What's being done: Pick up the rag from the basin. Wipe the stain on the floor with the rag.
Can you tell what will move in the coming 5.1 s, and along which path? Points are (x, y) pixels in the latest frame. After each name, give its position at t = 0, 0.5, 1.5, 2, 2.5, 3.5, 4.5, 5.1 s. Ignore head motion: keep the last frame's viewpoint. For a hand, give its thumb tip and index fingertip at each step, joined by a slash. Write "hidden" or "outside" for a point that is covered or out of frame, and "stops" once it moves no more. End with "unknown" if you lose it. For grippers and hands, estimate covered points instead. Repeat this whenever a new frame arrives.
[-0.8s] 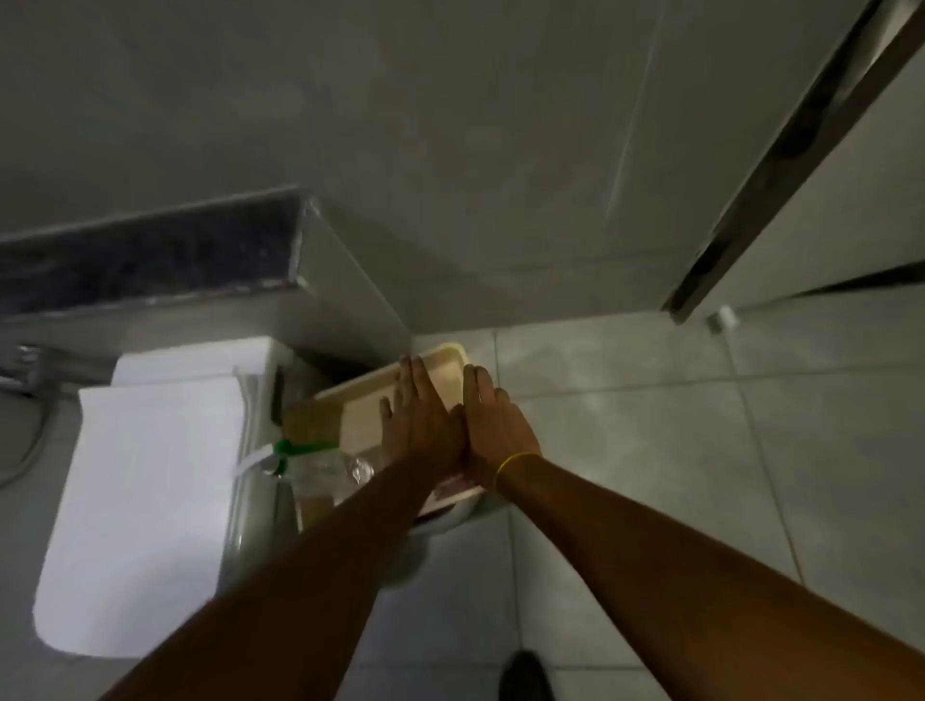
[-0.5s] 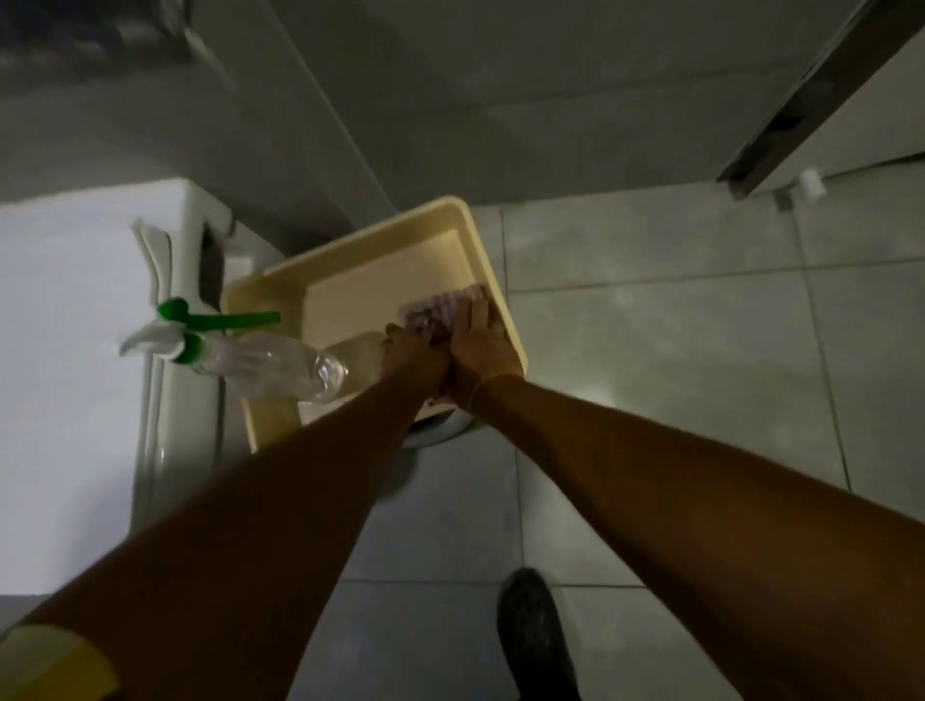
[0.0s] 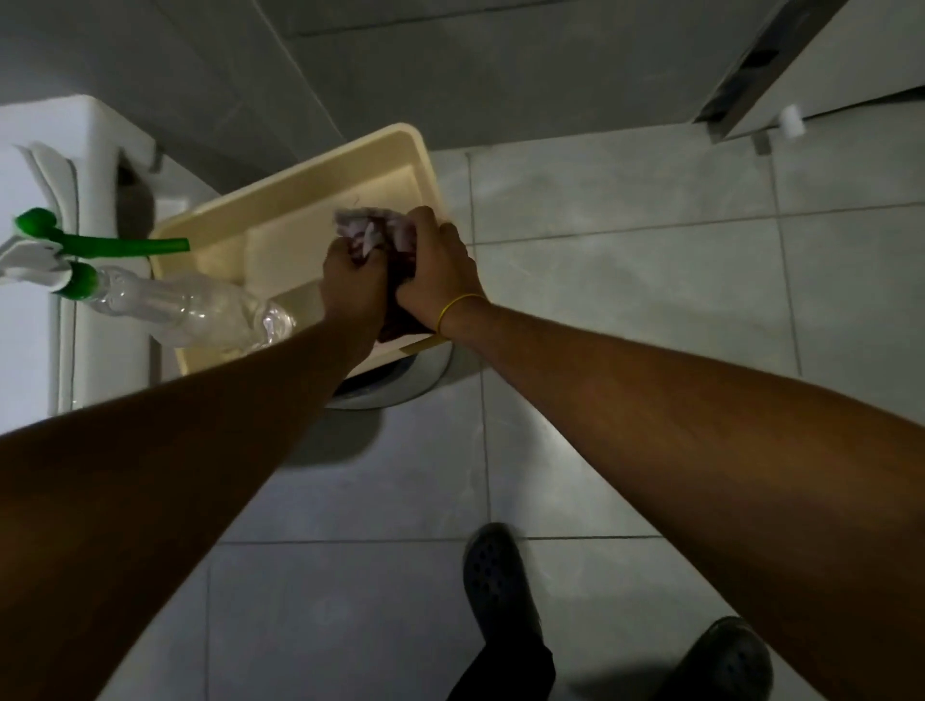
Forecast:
red and white checked rag: (387, 263) (690, 371) (728, 442) (791, 509) (710, 523) (734, 541) (721, 535) (770, 471)
left hand: (376, 242)/(378, 243) (710, 369)/(687, 339) (683, 523)/(667, 481) stops
right hand: (400, 279)/(410, 232) (729, 404)/(720, 356) (688, 461)/(717, 428) (756, 527)/(786, 499) (671, 535)/(695, 509) (696, 547)/(726, 530) (683, 541)/(715, 515) (742, 499)/(761, 472)

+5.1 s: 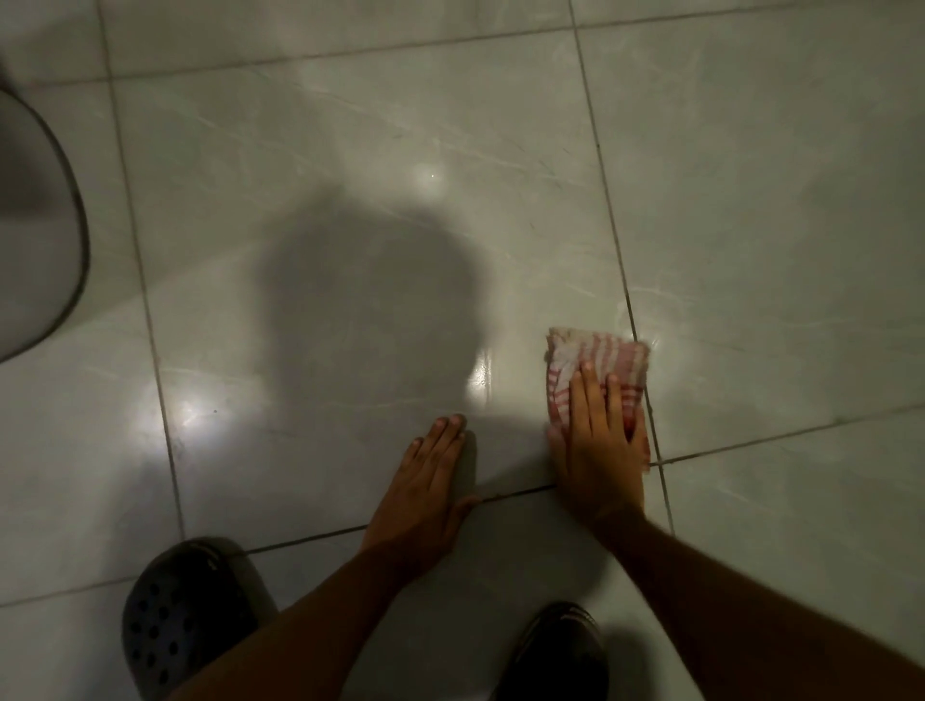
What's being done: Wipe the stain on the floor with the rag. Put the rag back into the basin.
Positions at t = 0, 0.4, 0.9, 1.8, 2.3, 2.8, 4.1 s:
red and white checked rag: (597, 390) (634, 426) (555, 446) (544, 459) (559, 437) (498, 451) hidden
left hand: (474, 488)/(457, 430) (474, 489)/(458, 432) (473, 489)/(457, 430) (476, 490)/(453, 430) (491, 495)/(454, 428) (486, 454)/(467, 449) outside
right hand: (560, 434)/(585, 393) (582, 446)/(612, 406) (519, 497)/(536, 437) (525, 489)/(549, 440) (515, 474)/(545, 431) (510, 478)/(528, 470) unknown

